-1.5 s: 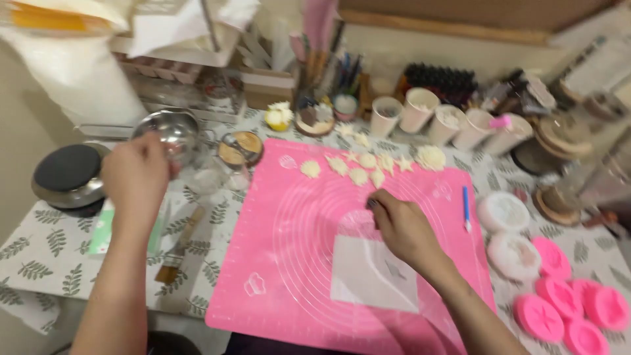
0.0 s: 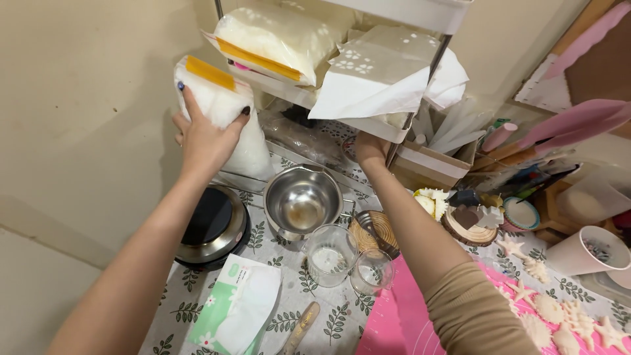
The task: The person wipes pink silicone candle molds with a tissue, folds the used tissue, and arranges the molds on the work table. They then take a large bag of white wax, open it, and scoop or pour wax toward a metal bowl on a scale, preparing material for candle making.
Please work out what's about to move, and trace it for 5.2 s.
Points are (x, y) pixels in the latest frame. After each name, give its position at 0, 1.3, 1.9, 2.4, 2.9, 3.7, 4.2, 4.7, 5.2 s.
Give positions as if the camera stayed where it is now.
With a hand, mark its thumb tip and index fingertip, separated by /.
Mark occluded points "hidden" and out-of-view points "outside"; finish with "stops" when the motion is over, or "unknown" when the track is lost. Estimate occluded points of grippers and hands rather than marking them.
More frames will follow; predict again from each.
pink silicone mold tray with many small cavities: hidden (268, 67) (236, 47) (145, 127) outside outside outside outside outside
plump bag of white wax with orange zip strip: (276, 41) (271, 28) (264, 14) (278, 63) hidden hidden hidden hidden hidden
tall bag of white wax with orange zip strip: (225, 120) (238, 145) (238, 145) (238, 145) (238, 145) hidden hidden hidden hidden
left hand: (247, 120)/(177, 89) (263, 70)/(235, 62) (195, 36)/(205, 34) (27, 153)/(62, 124) outside outside outside outside outside
right hand: (365, 134)/(367, 131) (305, 41)/(319, 32) (318, 31)/(324, 16) (319, 82)/(317, 46) outside outside outside outside outside

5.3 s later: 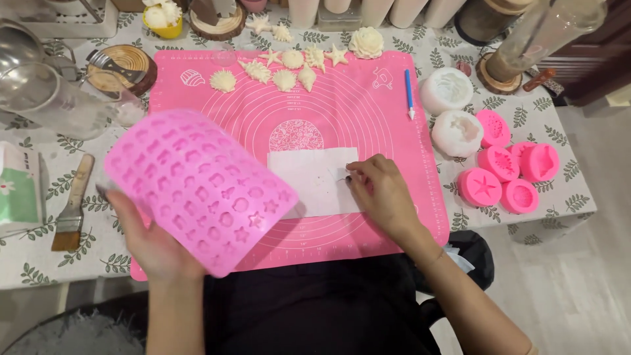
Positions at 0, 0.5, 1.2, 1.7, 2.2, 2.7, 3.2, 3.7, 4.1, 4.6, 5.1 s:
pink silicone mold tray with many small cavities: (200, 187) (225, 169) (246, 165) (209, 169) (239, 189) (270, 180) stops
flat white tissue sheet: (314, 182) (314, 182) (314, 182) (314, 182) (333, 166) (376, 156) stops
small twisted scrap of tissue: (340, 177) (336, 174) (337, 172) (335, 164) (350, 156) (380, 155) (299, 169) (296, 177) (286, 174) (284, 184) (284, 191)
left hand: (98, 202)/(140, 154) (157, 102)/(204, 101) (216, 116)/(244, 134) (192, 131)/(216, 149) (238, 148)/(249, 165) (280, 144)/(274, 114) (301, 220)/(293, 148) (304, 226)/(293, 148) (298, 229)/(290, 148) (287, 227)/(281, 150) (287, 228)/(279, 151)
right hand: (352, 181)/(351, 169) (350, 180)/(349, 173) (350, 176)/(351, 168) (351, 170)/(350, 159) (363, 159)/(361, 150) (393, 154)/(394, 148) (312, 165)/(311, 160) (308, 177)/(310, 174) (298, 172)/(299, 170) (293, 180)/(293, 176) (292, 183)/(296, 178)

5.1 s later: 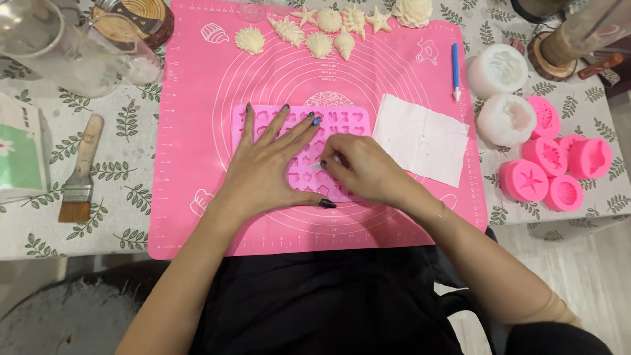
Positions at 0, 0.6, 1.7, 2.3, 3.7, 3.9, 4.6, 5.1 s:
small twisted scrap of tissue: (315, 168) (324, 176) (332, 211) (324, 222) (454, 162) (459, 167) (461, 165) (448, 172)
left hand: (317, 207)/(313, 123) (323, 210)/(315, 121) (299, 149)/(311, 126) (309, 161)/(316, 125) (359, 131)/(361, 88) (370, 118)/(372, 80) (393, 144)/(377, 114) (381, 135)/(364, 113)
right hand: (326, 159)/(329, 154) (327, 165)/(321, 162) (328, 185)/(317, 181) (321, 198)/(312, 193) (430, 162)/(425, 155) (422, 166)/(416, 161) (404, 155)/(396, 151) (395, 168)/(386, 168)

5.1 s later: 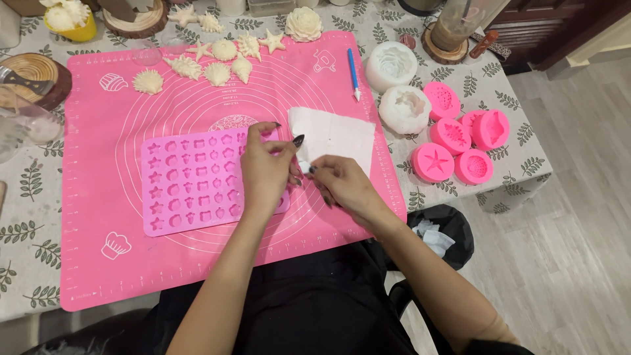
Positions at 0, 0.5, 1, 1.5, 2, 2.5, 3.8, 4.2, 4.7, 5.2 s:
pink silicone mold tray with many small cavities: (214, 180) (214, 180) (214, 180) (214, 180) (224, 191) (220, 191) (215, 194) (225, 190) (228, 186) (226, 192)
small twisted scrap of tissue: (305, 167) (381, 150) (384, 162) stops
flat brush with wooden handle: outside outside (21, 248) (70, 229) (230, 201) (280, 197) (229, 141) (273, 109) (281, 108) (263, 92)
left hand: (294, 144)/(276, 127) (148, 220)/(162, 216) (40, 266)/outside (81, 269)/(70, 266) (236, 242)/(156, 192) (234, 246)/(136, 190) (169, 223)/(151, 212) (164, 220)/(146, 210) (153, 183)/(129, 175) (154, 184)/(130, 177)
right hand: (315, 172)/(309, 174) (391, 154)/(393, 152) (321, 195)/(325, 192) (219, 280)/(217, 269) (204, 205)/(209, 210) (255, 197)/(257, 199) (214, 154)/(220, 157) (253, 118)/(254, 124) (263, 101)/(262, 127) (264, 106)/(263, 98)

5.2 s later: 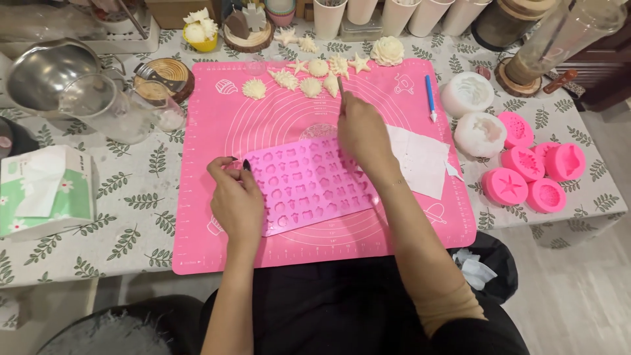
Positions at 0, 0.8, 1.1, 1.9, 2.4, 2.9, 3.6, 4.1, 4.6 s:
pink silicone mold tray with many small cavities: (308, 184) (304, 181) (303, 180) (303, 180) (288, 180) (284, 178) stops
flat brush with wooden handle: (343, 101) (261, 152) (368, 114) (262, 180) (284, 165) (329, 147) (232, 227) (259, 208) (298, 164)
left hand: (246, 171)/(229, 162) (237, 172)/(223, 162) (237, 171)/(221, 160) (237, 171)/(224, 160) (223, 170)/(210, 162) (221, 169)/(207, 159) (219, 167)/(206, 158) (220, 171)/(209, 155) (218, 171)/(210, 161)
right hand: (345, 113)/(343, 107) (260, 162)/(262, 156) (361, 117)/(358, 113) (263, 186)/(256, 177) (276, 171)/(274, 160) (328, 152)/(323, 132) (235, 239)/(235, 234) (270, 221)/(251, 207) (306, 178)/(292, 157)

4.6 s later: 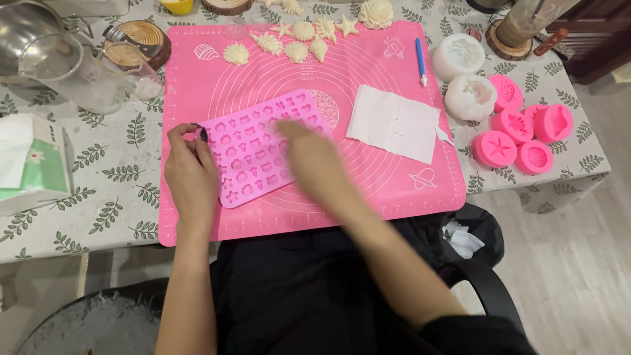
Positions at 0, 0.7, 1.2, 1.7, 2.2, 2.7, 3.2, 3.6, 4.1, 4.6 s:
flat brush with wooden handle: (284, 130) (213, 110) (205, 104) (232, 101) (284, 83) (303, 64) (326, 75) (226, 138) (216, 160) (216, 177)
left hand: (201, 139)/(192, 129) (192, 141)/(184, 127) (195, 142)/(176, 123) (197, 144)/(177, 121) (193, 143)/(166, 116) (195, 143)/(172, 120) (198, 143)/(179, 126) stops
right hand: (293, 145)/(278, 123) (204, 130)/(208, 127) (213, 114)/(202, 88) (234, 110)/(224, 90) (284, 89)/(277, 69) (302, 71)/(302, 57) (324, 82)/(328, 61) (221, 151)/(226, 158) (212, 165)/(214, 160) (234, 187)/(217, 176)

